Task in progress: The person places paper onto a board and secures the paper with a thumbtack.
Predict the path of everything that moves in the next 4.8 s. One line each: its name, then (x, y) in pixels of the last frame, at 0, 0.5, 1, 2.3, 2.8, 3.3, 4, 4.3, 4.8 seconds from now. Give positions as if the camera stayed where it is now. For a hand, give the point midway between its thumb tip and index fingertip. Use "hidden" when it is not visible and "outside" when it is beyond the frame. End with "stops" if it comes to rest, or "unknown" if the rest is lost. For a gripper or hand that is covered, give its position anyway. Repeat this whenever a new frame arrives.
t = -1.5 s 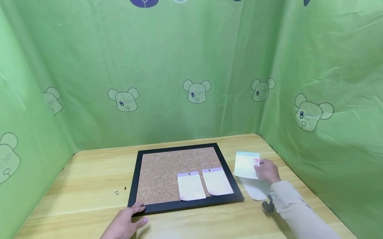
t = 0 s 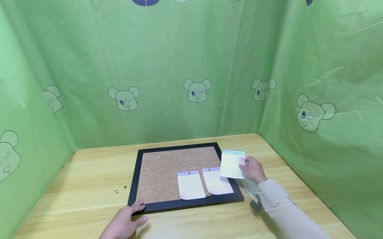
white note paper with blue top: (232, 164) (227, 165) (222, 167) (207, 169) (201, 171) (197, 171) (196, 171) (194, 171) (190, 173)
right hand: (250, 164) (245, 164) (239, 165) (224, 167) (218, 168) (216, 169) (215, 169) (212, 170) (208, 171)

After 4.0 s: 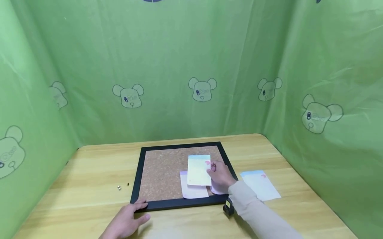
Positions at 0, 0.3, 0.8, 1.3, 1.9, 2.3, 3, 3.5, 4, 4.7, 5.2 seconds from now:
white note paper with blue top: (199, 170) (197, 171) (193, 172) (190, 174) (184, 175) (181, 177) (174, 179) (171, 180) (168, 182) stops
right hand: (218, 169) (215, 169) (211, 171) (207, 171) (203, 172) (200, 174) (193, 176) (191, 176) (188, 179) stops

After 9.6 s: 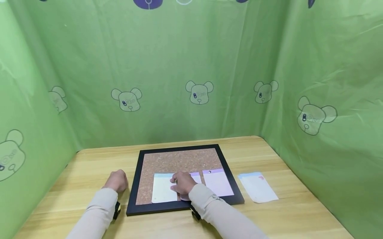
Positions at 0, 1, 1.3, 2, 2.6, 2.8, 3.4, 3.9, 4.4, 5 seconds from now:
left hand: (135, 183) (149, 169) (159, 169) (168, 170) (174, 172) stops

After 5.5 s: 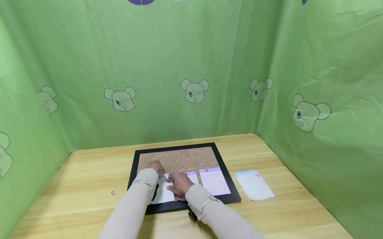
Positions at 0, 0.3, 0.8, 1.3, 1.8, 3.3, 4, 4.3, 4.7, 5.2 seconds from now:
white note paper with blue top: (254, 185) (254, 185) (254, 185) (254, 185) (254, 185) (254, 185) (254, 183) (254, 183) (253, 178) (252, 169)
left hand: (171, 173) (170, 172) (171, 178) (173, 184) (162, 201) (163, 214) (162, 214) unknown
right hand: (177, 184) (177, 184) (178, 183) (182, 182) (198, 173) (262, 174) (265, 176) (266, 176) (267, 170) (268, 162)

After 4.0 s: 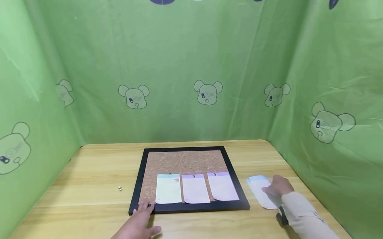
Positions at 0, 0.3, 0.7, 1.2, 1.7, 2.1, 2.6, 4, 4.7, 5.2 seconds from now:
white note paper with blue top: (264, 191) (265, 192) (264, 186) (264, 177) (260, 172) (253, 169) (244, 166) (228, 161) (222, 159) (219, 158)
right hand: (276, 186) (277, 185) (278, 179) (280, 170) (277, 168) (272, 166) (263, 163) (246, 160) (241, 160) (237, 159)

